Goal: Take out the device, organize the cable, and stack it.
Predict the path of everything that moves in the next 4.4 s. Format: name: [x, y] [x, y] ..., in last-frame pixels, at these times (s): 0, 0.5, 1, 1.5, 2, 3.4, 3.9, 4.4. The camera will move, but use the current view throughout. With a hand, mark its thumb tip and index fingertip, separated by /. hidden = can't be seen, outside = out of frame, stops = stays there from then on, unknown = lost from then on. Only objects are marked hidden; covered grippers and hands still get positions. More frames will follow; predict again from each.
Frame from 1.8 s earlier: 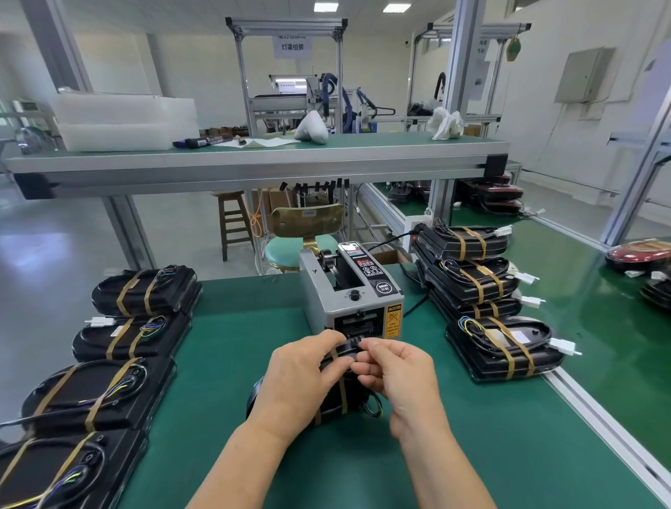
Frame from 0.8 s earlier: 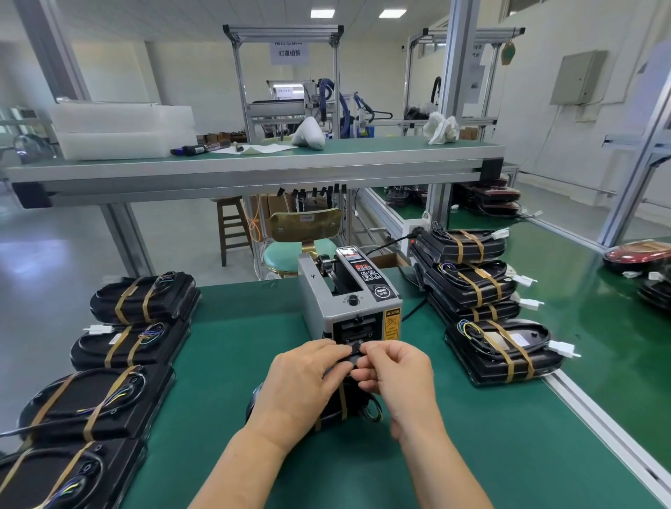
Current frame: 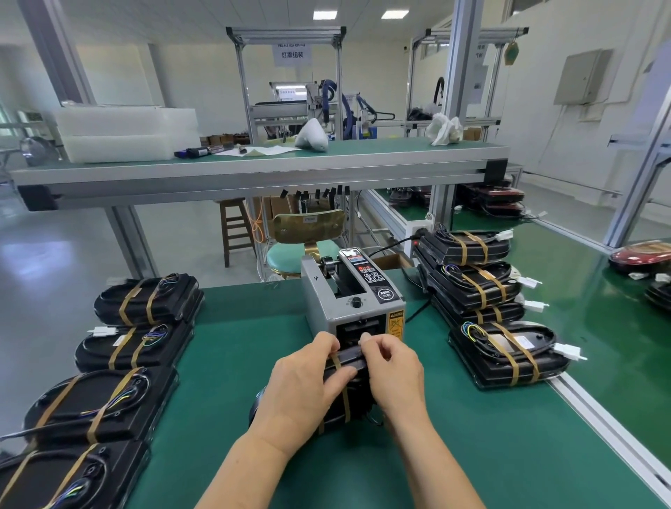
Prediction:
black banded device with cable: [333, 399] [325, 392] [316, 391] [310, 391] [239, 343] [149, 351] [153, 351] [151, 326]
left hand: [354, 363]/[338, 346] [329, 378]/[304, 336] [296, 412]/[269, 375] [272, 393]/[263, 385] [180, 333]/[166, 333] [126, 301]/[129, 289] [129, 308]/[133, 299] [211, 319]/[209, 297]
right hand: [366, 334]/[362, 354] [356, 341]/[353, 355] [358, 357]/[345, 373] [319, 393]/[334, 376] [231, 339]/[253, 338] [124, 357]/[159, 300] [126, 361]/[168, 314] [239, 362]/[259, 337]

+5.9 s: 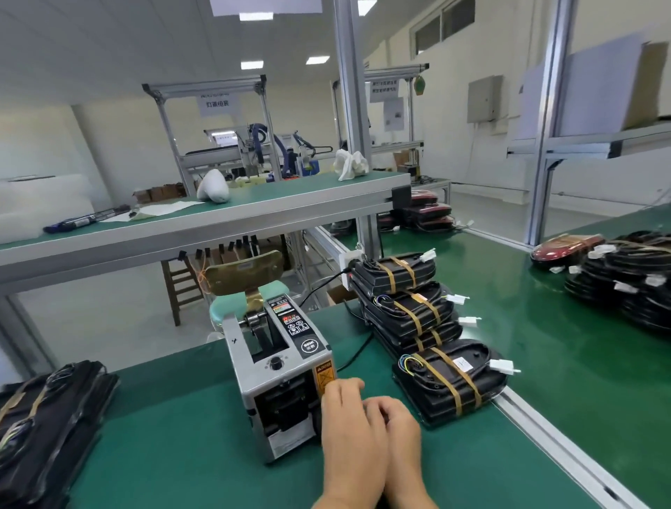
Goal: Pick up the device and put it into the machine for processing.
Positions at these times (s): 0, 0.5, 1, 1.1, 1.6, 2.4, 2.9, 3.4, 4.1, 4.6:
black banded device with cable: [451, 380] hidden hidden hidden [382, 403] [238, 466] [212, 472] [180, 475] [189, 474] [189, 476]

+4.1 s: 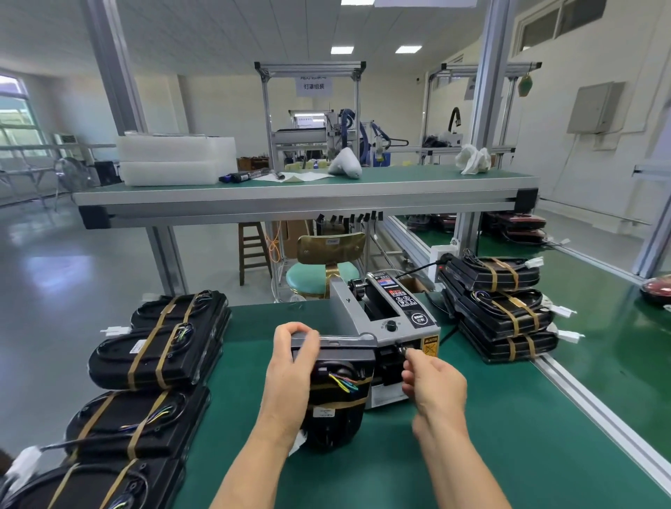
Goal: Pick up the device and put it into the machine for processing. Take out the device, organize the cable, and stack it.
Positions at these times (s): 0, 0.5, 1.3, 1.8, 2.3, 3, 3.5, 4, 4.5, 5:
black banded device with cable: [333, 390] [331, 393] [330, 392] [329, 391] [321, 391] [342, 399] [355, 418] [346, 422] [369, 419] [369, 420]
left hand: [321, 335]/[315, 332] [312, 335]/[312, 335] [324, 333]/[310, 335] [324, 337]/[303, 334] [324, 327]/[331, 331] [339, 384]/[334, 357] [336, 415]/[327, 380] [341, 418]/[331, 382] [327, 417]/[335, 385] [321, 409]/[335, 387]
right hand: [403, 354]/[403, 362] [350, 350]/[336, 346] [344, 349]/[330, 347] [370, 353]/[368, 340] [355, 354]/[346, 334] [408, 358]/[401, 364] [402, 359]/[395, 362] [358, 369]/[350, 365] [328, 394]/[316, 391] [326, 395]/[314, 394]

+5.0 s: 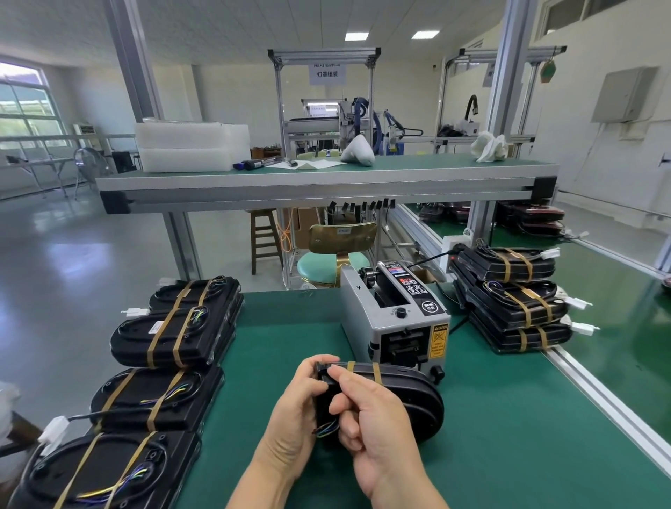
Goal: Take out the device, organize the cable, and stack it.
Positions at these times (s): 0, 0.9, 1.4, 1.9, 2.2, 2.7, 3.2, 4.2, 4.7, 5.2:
left hand: [331, 390]/[345, 370] [326, 362]/[342, 372] [343, 364]/[341, 371] [341, 362]/[362, 350] [375, 357]/[372, 363] [389, 360]/[387, 354] [397, 373]/[390, 356] [391, 383]/[395, 367] [391, 378]/[396, 370] [396, 387]/[406, 367]
right hand: [336, 377]/[324, 375] [406, 358]/[396, 348] [425, 360]/[420, 353] [412, 344]/[414, 351] [411, 349]/[408, 354] [423, 364]/[425, 371] [404, 365]/[408, 357] [403, 371]/[398, 366] [423, 374]/[420, 368] [426, 383]/[424, 370]

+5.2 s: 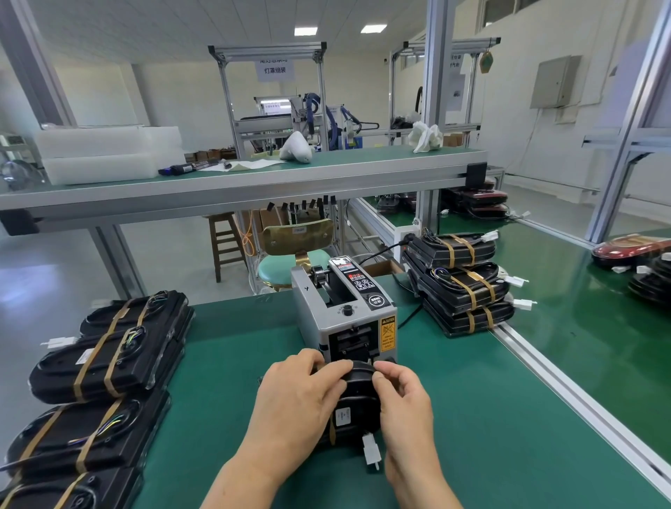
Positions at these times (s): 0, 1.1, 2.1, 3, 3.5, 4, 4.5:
black banded device with cable: [338, 406] [305, 390] [306, 393] [304, 397] [302, 392] [308, 392] [301, 391]
left hand: [342, 387]/[351, 365] [295, 402]/[303, 352] [294, 399]/[294, 341] [296, 397]/[299, 347] [294, 392]/[296, 347] [294, 397]/[316, 338] [346, 379]/[319, 326]
right hand: [374, 378]/[372, 365] [363, 344]/[363, 346] [320, 344]/[316, 344] [315, 351]/[307, 352] [333, 343]/[325, 335] [338, 362]/[328, 344] [365, 341]/[361, 349]

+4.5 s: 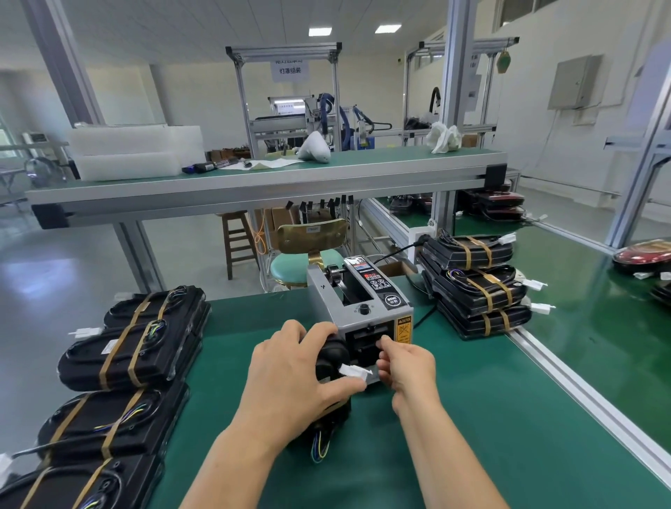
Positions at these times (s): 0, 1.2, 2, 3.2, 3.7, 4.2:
black banded device with cable: [320, 386] [341, 378] [346, 384] [356, 382] [336, 389] [340, 387]
left hand: [365, 376]/[338, 324] [321, 382]/[316, 351] [312, 395]/[321, 358] [307, 393]/[335, 355] [286, 385]/[320, 364] [351, 382]/[351, 334]
right hand: [381, 340]/[377, 348] [367, 333]/[363, 336] [341, 364]/[330, 363] [391, 353]/[398, 328] [379, 343]/[378, 345] [374, 338]/[383, 346]

